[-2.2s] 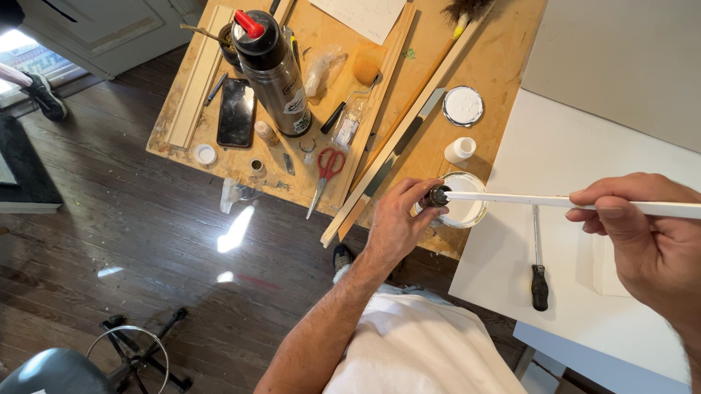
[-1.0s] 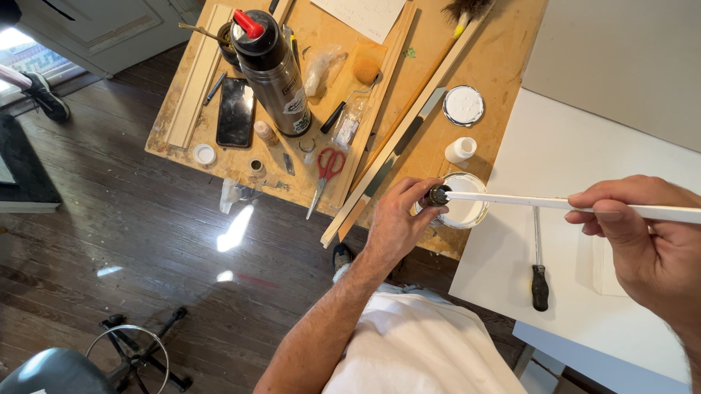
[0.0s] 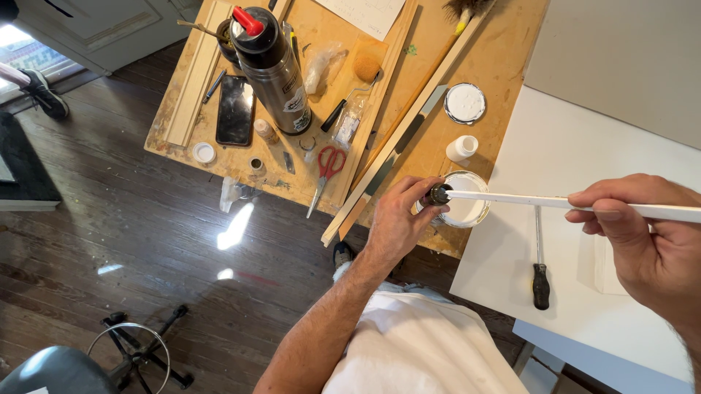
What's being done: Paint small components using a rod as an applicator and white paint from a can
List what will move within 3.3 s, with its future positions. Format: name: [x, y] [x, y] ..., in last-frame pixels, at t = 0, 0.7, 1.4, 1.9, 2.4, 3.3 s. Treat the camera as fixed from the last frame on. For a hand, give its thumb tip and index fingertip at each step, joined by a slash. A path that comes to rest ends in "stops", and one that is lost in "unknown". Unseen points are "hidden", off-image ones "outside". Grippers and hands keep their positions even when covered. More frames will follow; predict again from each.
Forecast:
small dark glass bottle: [436, 196] [436, 197] [435, 199] [430, 195] [411, 190] [411, 185]
long thin paint-coated rod: [580, 204] [581, 206] [580, 213] [603, 195] [578, 179] [556, 153]
left hand: [447, 208]/[444, 181] [448, 210]/[443, 184] [446, 211]/[442, 185] [440, 209]/[436, 181] [415, 198]/[414, 174] [392, 213]/[381, 193]
right hand: [606, 203]/[579, 200] [608, 206]/[580, 204] [603, 218]/[575, 213] [698, 189]/[651, 187] [565, 151]/[549, 152] [544, 125]/[522, 143]

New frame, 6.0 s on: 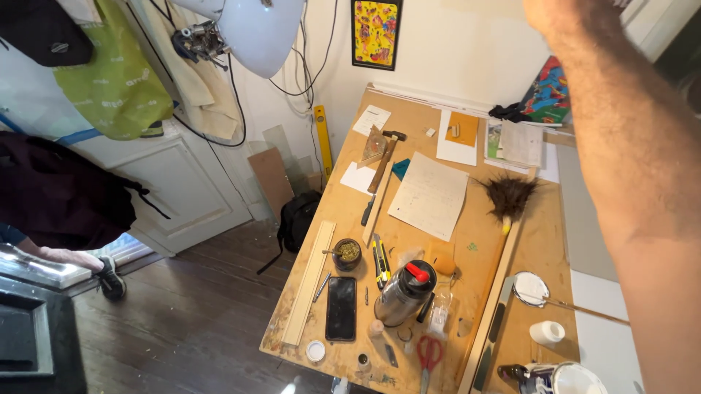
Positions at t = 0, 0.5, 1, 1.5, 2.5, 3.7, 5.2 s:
small clear plastic packet: [439, 315] [439, 315] [439, 315] [439, 315] [437, 310] outside hidden
plain light wooden slat: hidden hidden hidden [583, 277] [473, 262] stops

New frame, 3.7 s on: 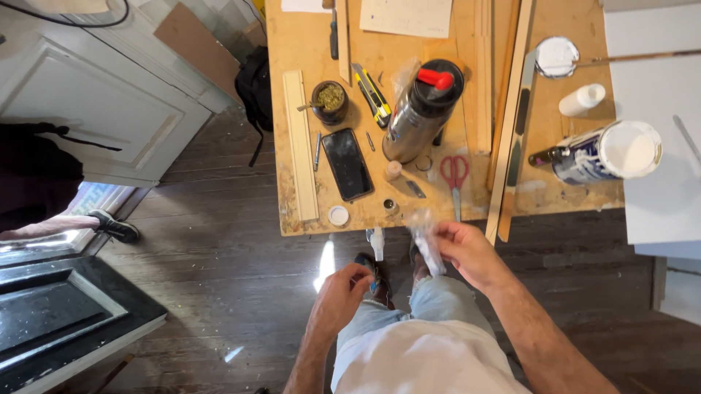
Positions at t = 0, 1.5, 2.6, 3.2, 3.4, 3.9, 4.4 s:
small peach-colored bottle: [393, 172] [393, 172] [355, 243] [296, 30] [296, 30] [307, 37] [307, 37]
left hand: [369, 278]/[371, 281] [355, 356]/[350, 348] [361, 250]/[355, 230] [306, 45]/[294, 29] [310, 50]/[293, 23] [213, 195]/[207, 206] [337, 340]/[332, 343]
right hand: [429, 242]/[424, 236] [411, 267]/[409, 267] [369, 256]/[360, 224] [469, 276]/[468, 263] [490, 277]/[490, 266] [510, 230]/[502, 231] [498, 226]/[495, 219]

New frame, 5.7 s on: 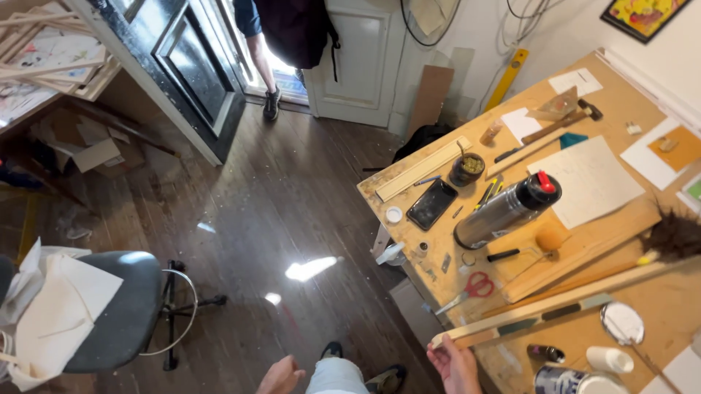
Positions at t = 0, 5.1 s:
left hand: [304, 372]/[294, 371] outside

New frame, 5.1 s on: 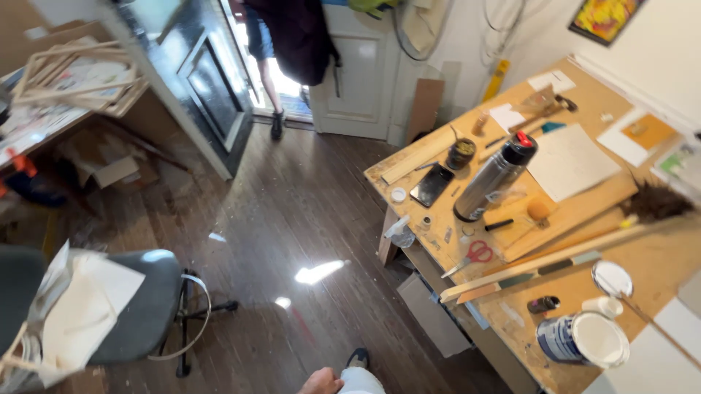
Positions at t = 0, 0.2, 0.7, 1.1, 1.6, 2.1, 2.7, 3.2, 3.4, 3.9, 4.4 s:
small dark glass bottle: [542, 304] [542, 304] [542, 304] [542, 304] [542, 304] [527, 302] [537, 306] [510, 299] [464, 288] [322, 239] [311, 233]
open can of white paint: [580, 339] [580, 339] [580, 339] [580, 339] [568, 341] [653, 341] [686, 246] [673, 242] [673, 242] hidden hidden
clear spray bottle: [400, 232] [400, 232] [400, 232] [400, 232] [400, 232] [400, 232] [400, 232] [400, 232] [400, 232] [391, 227] [339, 259]
left hand: [342, 380]/[336, 384] [342, 354]/[336, 364] [346, 325]/[344, 330] [480, 308]/[485, 304] [529, 308]/[536, 282] [524, 315]/[535, 297] [538, 312]/[542, 299] [507, 307]/[521, 293] [466, 294]/[475, 281] [328, 250]/[337, 235] [310, 242]/[321, 228]

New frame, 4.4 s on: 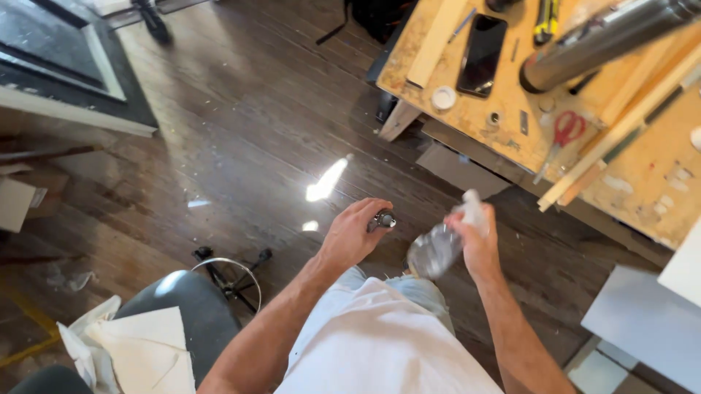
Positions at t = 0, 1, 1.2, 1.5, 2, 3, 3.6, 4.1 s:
small dark glass bottle: [383, 220] [460, 247] [461, 247] [460, 242] [431, 228] [426, 228] [433, 229] [428, 216]
clear spray bottle: [444, 243] [517, 330] [523, 330] [521, 326] [490, 304] [475, 294] [481, 296] [467, 287]
left hand: [387, 230]/[392, 209] [451, 256]/[466, 241] [459, 262]/[471, 244] [458, 258]/[470, 239] [429, 234]/[441, 224] [419, 234]/[434, 224] [425, 236]/[436, 222] [442, 224]/[440, 203]
right hand: [455, 220]/[461, 211] [476, 294]/[492, 311] [478, 293]/[490, 306] [479, 291]/[492, 308] [449, 268]/[460, 276] [438, 256]/[442, 263] [447, 255]/[453, 262] [441, 254]/[447, 257]

